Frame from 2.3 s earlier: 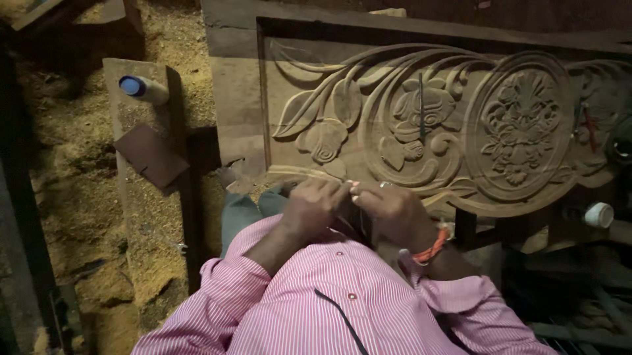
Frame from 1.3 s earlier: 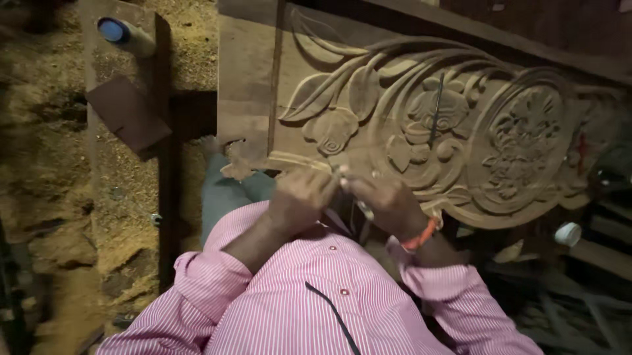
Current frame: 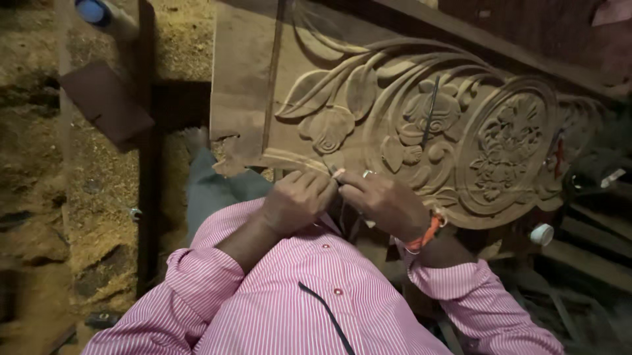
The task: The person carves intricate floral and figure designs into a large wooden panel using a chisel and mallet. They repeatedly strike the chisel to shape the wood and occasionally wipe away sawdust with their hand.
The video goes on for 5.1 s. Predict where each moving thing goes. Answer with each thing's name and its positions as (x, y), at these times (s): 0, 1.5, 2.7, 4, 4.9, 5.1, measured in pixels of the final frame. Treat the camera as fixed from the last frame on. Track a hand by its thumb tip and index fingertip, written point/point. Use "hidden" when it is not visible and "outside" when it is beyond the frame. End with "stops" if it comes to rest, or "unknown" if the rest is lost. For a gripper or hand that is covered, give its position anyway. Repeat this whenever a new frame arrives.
flat metal scraper blade: (334, 176) (346, 164) (364, 65) (366, 63) (366, 66) (367, 47)
left hand: (326, 193)/(332, 177) (331, 184)/(345, 166) (351, 78)/(362, 59) (357, 62)/(346, 52) (358, 71)/(357, 55) (357, 58)/(351, 51)
right hand: (348, 196)/(344, 187) (359, 192)/(354, 182) (374, 105)/(370, 90) (369, 83)/(372, 72) (365, 83)/(369, 75) (367, 60)/(376, 53)

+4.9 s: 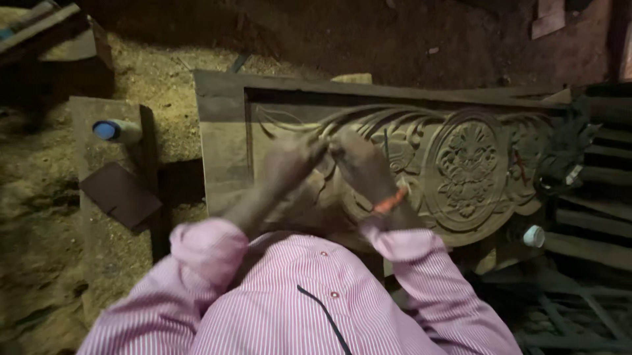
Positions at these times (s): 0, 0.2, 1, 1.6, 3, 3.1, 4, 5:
flat metal scraper blade: (331, 144) (329, 131) (327, 161) (322, 152) (322, 163) (326, 170) hidden hidden
small folded sandpaper piece: hidden hidden hidden hidden hidden hidden (340, 186) (325, 155)
left hand: (325, 148)/(323, 138) (323, 139)/(319, 135) (323, 164)/(319, 144) (306, 156)/(305, 149) (308, 162)/(308, 147) (320, 178)/(319, 172) (298, 221)/(300, 197) (259, 200)/(236, 167)
right hand: (332, 155)/(334, 150) (331, 140)/(335, 135) (328, 167)/(322, 153) (322, 159)/(319, 146) (328, 167)/(324, 150) (331, 162)/(320, 153) (326, 187)/(325, 185) (316, 166)/(314, 157)

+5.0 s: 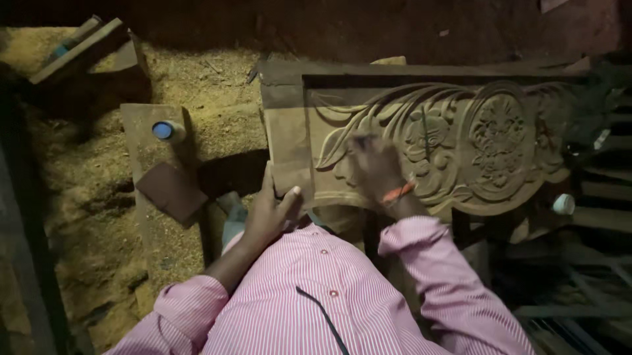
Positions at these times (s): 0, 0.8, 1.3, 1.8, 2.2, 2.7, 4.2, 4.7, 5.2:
small folded sandpaper piece: (357, 143) (355, 151) (353, 166) (348, 150) (346, 156) (362, 135) (359, 137) (350, 153) (358, 126)
left hand: (297, 191)/(271, 160) (297, 192)/(266, 154) (326, 186)/(317, 154) (325, 185)/(313, 149) (325, 184)/(315, 148) (326, 184)/(315, 149) (327, 185)/(317, 148) (330, 186)/(319, 148) (327, 182)/(321, 143)
right hand: (349, 154)/(347, 146) (344, 163)/(341, 155) (339, 175)/(334, 167) (348, 141)/(349, 138) (341, 150)/(339, 145) (351, 138)/(351, 139) (346, 151)/(343, 146) (345, 152)/(347, 152) (348, 125)/(347, 116)

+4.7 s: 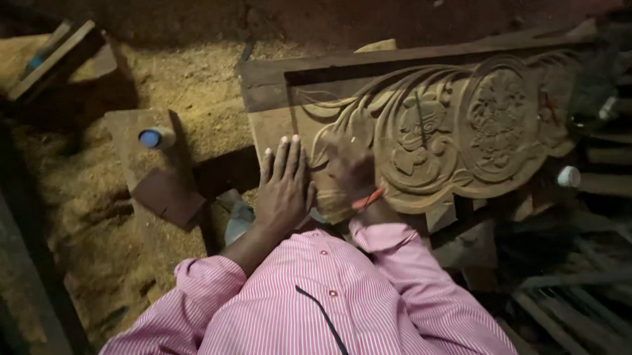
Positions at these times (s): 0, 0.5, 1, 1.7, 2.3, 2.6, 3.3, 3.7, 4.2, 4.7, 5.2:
flat metal scraper blade: hidden hidden hidden hidden hidden hidden (351, 122) (330, 98) (332, 126) (302, 103) (285, 96)
small folded sandpaper piece: (334, 148) (337, 121) (291, 124) (290, 120) (302, 125) (289, 114) (299, 152) hidden hidden hidden hidden
left hand: (314, 185)/(300, 147) (310, 180)/(302, 141) (311, 168)/(303, 140) (304, 155)/(296, 133) (314, 168)/(306, 154) (301, 147)/(292, 130) (311, 152)/(306, 142) (329, 162)/(325, 159) (327, 126)/(331, 134) (315, 119)/(308, 117) (308, 132)/(283, 98)
right hand: (328, 148)/(330, 148) (327, 120)/(326, 111) (294, 106)/(284, 106) (303, 112)/(294, 115) (302, 110)/(295, 113) (303, 109)/(295, 110) (335, 120)/(330, 112) (317, 91)/(322, 89) (357, 155)/(340, 128) (323, 112)/(310, 94) (316, 99)/(301, 83)

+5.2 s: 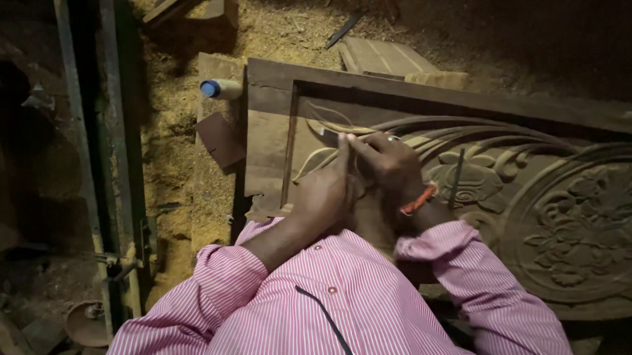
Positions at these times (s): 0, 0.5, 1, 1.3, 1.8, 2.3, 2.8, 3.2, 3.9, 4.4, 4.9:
flat metal scraper blade: (336, 139) (327, 131) (341, 145) (330, 133) (339, 141) (365, 158) (335, 162) (340, 152) (347, 161) (338, 150) (334, 143)
left hand: (347, 181)/(335, 137) (336, 176)/(329, 126) (342, 186)/(348, 131) (326, 177)/(336, 128) (328, 182)/(334, 139) (358, 218)/(368, 161) (337, 207)/(344, 174) (345, 217)/(354, 190) (352, 225)/(351, 158) (355, 215)/(342, 149) (354, 213)/(341, 142)
right hand: (367, 154)/(354, 134) (361, 151)/(349, 132) (358, 153)/(349, 134) (360, 149)/(347, 133) (354, 150)/(349, 132) (374, 178)/(377, 163) (336, 179)/(334, 163) (341, 179)/(338, 162) (350, 174)/(348, 161) (343, 177)/(339, 163) (347, 172)/(346, 158)

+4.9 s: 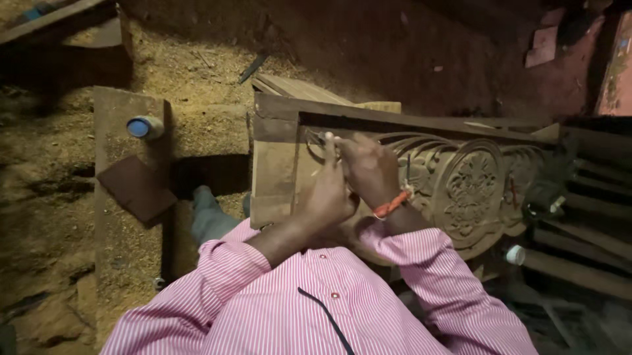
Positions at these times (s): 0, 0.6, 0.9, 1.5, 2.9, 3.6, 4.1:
flat metal scraper blade: (328, 139) (350, 152) (327, 139) (347, 155) (324, 145) (343, 158) (339, 153)
left hand: (351, 195)/(326, 141) (357, 200)/(349, 149) (337, 205)/(334, 155) (359, 202)/(350, 142) (336, 199)/(333, 171) (352, 207)/(349, 178) (345, 202)/(342, 174)

